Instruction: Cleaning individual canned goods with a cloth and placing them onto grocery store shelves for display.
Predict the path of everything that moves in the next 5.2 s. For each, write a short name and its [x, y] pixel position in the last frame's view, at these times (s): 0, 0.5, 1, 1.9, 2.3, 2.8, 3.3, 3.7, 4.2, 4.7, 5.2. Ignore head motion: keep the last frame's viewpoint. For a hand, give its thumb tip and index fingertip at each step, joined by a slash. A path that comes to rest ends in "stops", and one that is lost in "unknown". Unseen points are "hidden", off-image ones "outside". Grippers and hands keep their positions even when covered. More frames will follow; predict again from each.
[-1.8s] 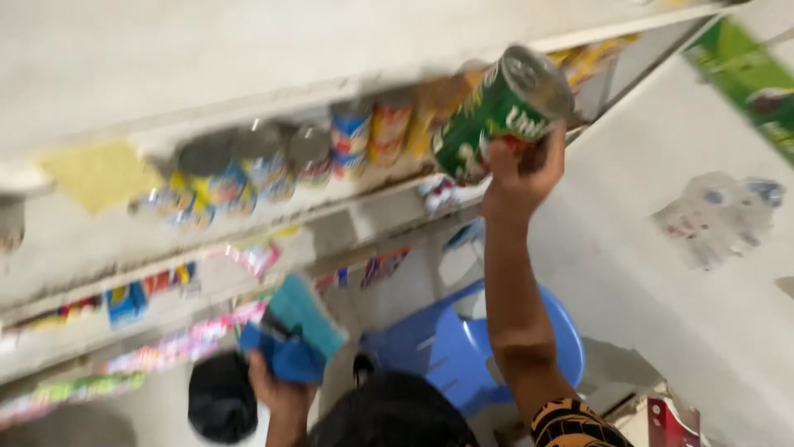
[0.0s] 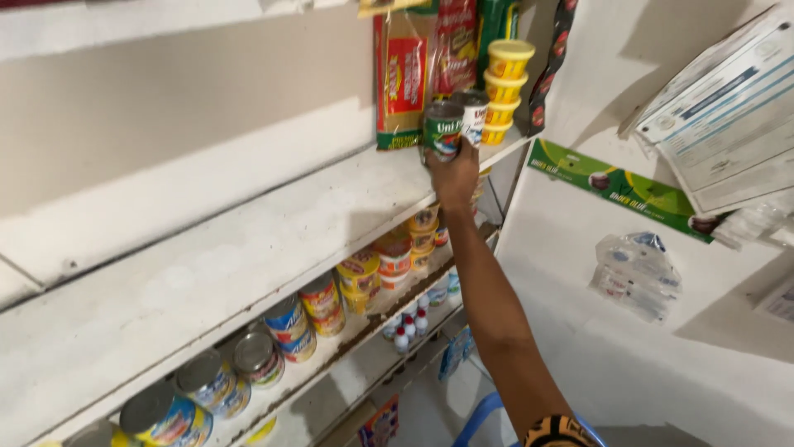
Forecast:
right hand: [424, 153]/[458, 137] [436, 176]/[476, 162] [447, 403]/[472, 384] outside outside outside outside outside outside outside outside

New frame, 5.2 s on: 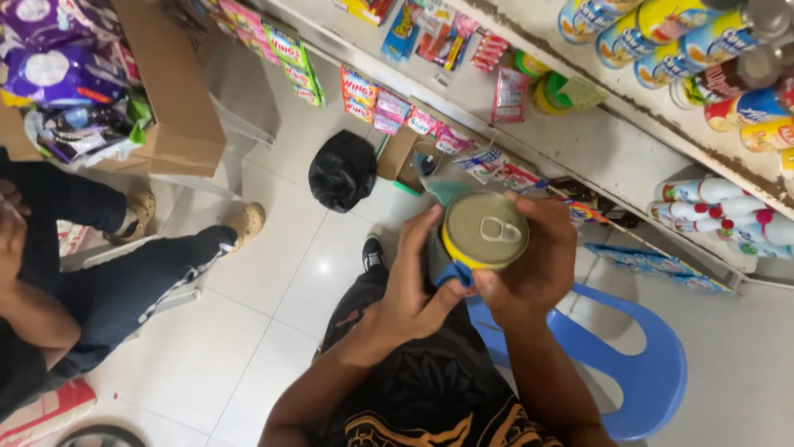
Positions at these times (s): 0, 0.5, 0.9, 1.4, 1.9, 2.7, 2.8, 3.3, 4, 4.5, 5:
yellow pull-tab can: [483, 235] [465, 276] [480, 279] [491, 286] [504, 261] [484, 251] [487, 249] [464, 252] [461, 262] [454, 261] [448, 260]
blue, grey and teal cloth: [444, 258] [403, 281] [414, 284] [442, 291] [465, 269] [446, 264] [447, 262] [426, 269] [428, 275] [423, 273] [418, 269]
left hand: [457, 290]/[438, 197] [428, 300]/[434, 228] [423, 297]/[448, 245] [435, 301]/[464, 243] [469, 300]/[462, 218] [453, 295]/[446, 211] [459, 294]/[450, 211] [439, 295]/[428, 212] [434, 292]/[441, 219] [430, 284]/[436, 216] [425, 280]/[433, 214]
right hand: [455, 277]/[517, 206] [448, 302]/[512, 238] [459, 304]/[525, 248] [464, 313]/[533, 255] [485, 290]/[529, 235] [464, 288]/[504, 240] [473, 283]/[511, 239] [446, 291]/[483, 243] [439, 298]/[480, 253] [434, 296]/[471, 254] [427, 292]/[463, 253]

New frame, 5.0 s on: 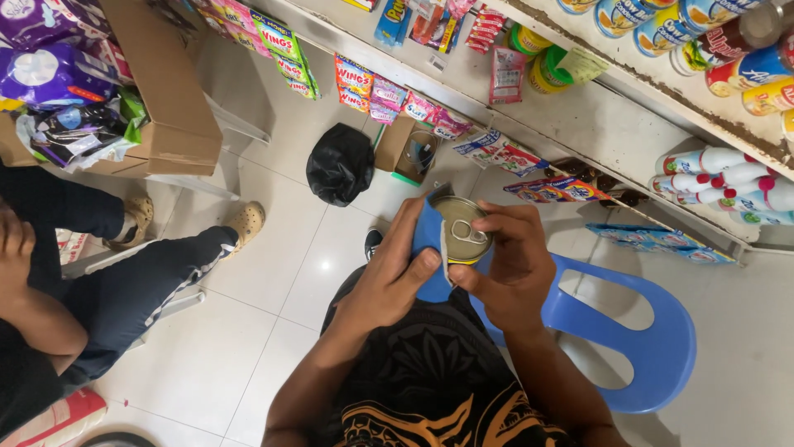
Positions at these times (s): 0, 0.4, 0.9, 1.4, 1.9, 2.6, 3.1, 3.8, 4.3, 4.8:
yellow pull-tab can: [462, 233] [468, 238] [485, 241] [477, 229] [470, 228] [475, 228] [489, 186] [490, 166] [505, 193] [489, 189]
blue, grey and teal cloth: [431, 245] [437, 249] [455, 252] [444, 247] [437, 242] [450, 238] [449, 208] [450, 191] [465, 212] [461, 191]
left hand: [440, 254]/[442, 188] [444, 254]/[447, 193] [464, 263]/[462, 196] [458, 263]/[452, 194] [454, 263]/[443, 195] [442, 262]/[448, 173] [414, 252]/[396, 256] [445, 219]/[444, 207] [460, 205]/[469, 181] [480, 229]/[455, 161]
right hand: [441, 269]/[475, 227] [451, 272]/[482, 231] [465, 276]/[501, 229] [462, 264]/[496, 216] [457, 263]/[489, 211] [429, 304]/[459, 216] [425, 247]/[457, 169] [448, 224]/[479, 145] [491, 249]/[507, 177] [486, 218]/[510, 171]

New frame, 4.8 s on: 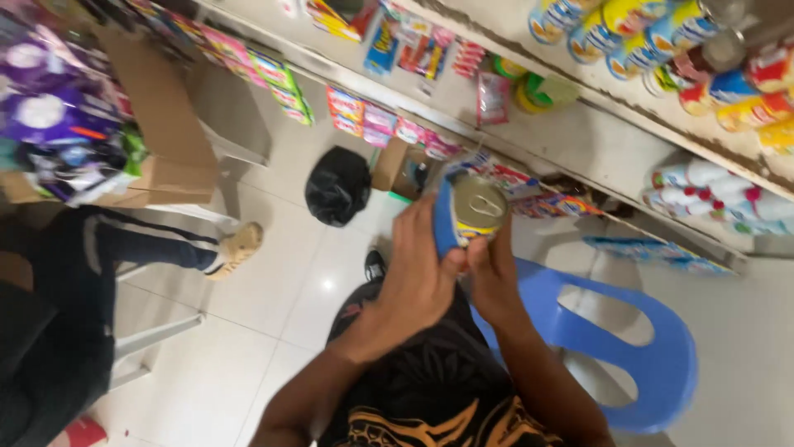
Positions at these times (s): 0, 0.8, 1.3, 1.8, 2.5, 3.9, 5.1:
yellow pull-tab can: [476, 210] [449, 235] [429, 252] [449, 243] [457, 248] [481, 252] [470, 259]
blue, grey and teal cloth: [445, 216] [412, 262] [398, 260] [422, 258] [429, 262] [447, 251] [447, 251]
left hand: [464, 253]/[440, 186] [368, 252]/[401, 227] [377, 277]/[408, 208] [413, 285]/[411, 207] [413, 280]/[425, 209] [477, 305]/[442, 231] [476, 304]/[445, 228]
right hand: [475, 239]/[497, 191] [437, 296]/[440, 191] [408, 314]/[431, 199] [455, 294]/[459, 219] [458, 268]/[465, 223] [493, 263]/[478, 220] [484, 270]/[480, 223]

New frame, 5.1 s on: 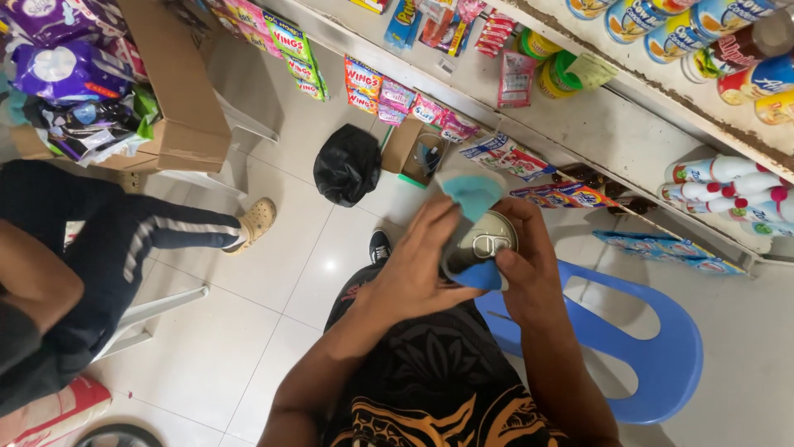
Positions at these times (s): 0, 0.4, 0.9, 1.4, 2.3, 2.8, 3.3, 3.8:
yellow pull-tab can: [489, 240] [502, 251] [506, 248] [484, 235] stops
left hand: [492, 286]/[466, 206] [505, 281]/[484, 206] [507, 276]/[487, 210] [495, 270]/[464, 198] [502, 274]/[470, 198] [495, 273]/[462, 195] [494, 275]/[458, 199] [499, 274]/[465, 196]
right hand: [503, 251]/[499, 204] [521, 265]/[509, 210] [523, 259]/[508, 214] [497, 245]/[488, 205] [508, 246]/[501, 209] [499, 246]/[494, 207] stops

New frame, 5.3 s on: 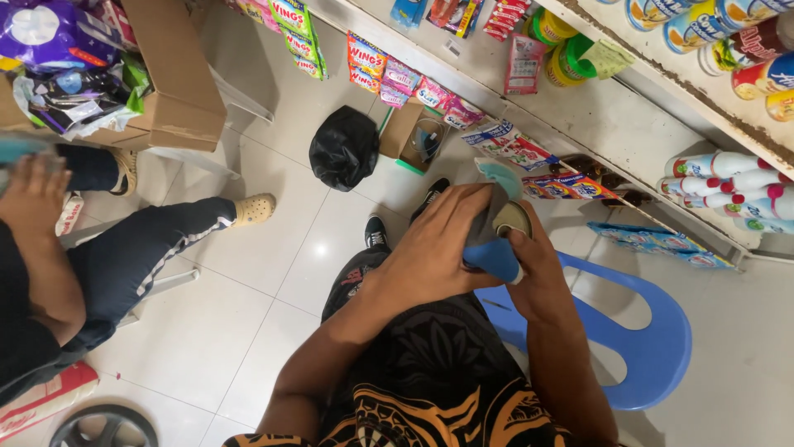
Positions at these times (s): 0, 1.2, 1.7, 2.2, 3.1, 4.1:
yellow pull-tab can: [511, 223] [529, 228] [523, 201] [569, 177] [540, 218] [534, 214]
blue, grey and teal cloth: [491, 223] [490, 232] [499, 188] [535, 171] [515, 220] [507, 213]
left hand: [515, 264]/[496, 186] [516, 330]/[515, 204] [487, 238]/[503, 172] [558, 233]/[541, 130] [532, 264]/[517, 185] [525, 261]/[507, 184]
right hand: [511, 228]/[495, 202] [584, 236]/[542, 203] [538, 212]/[522, 175] [596, 185]/[561, 143] [558, 225]/[531, 191] [546, 217]/[517, 190]

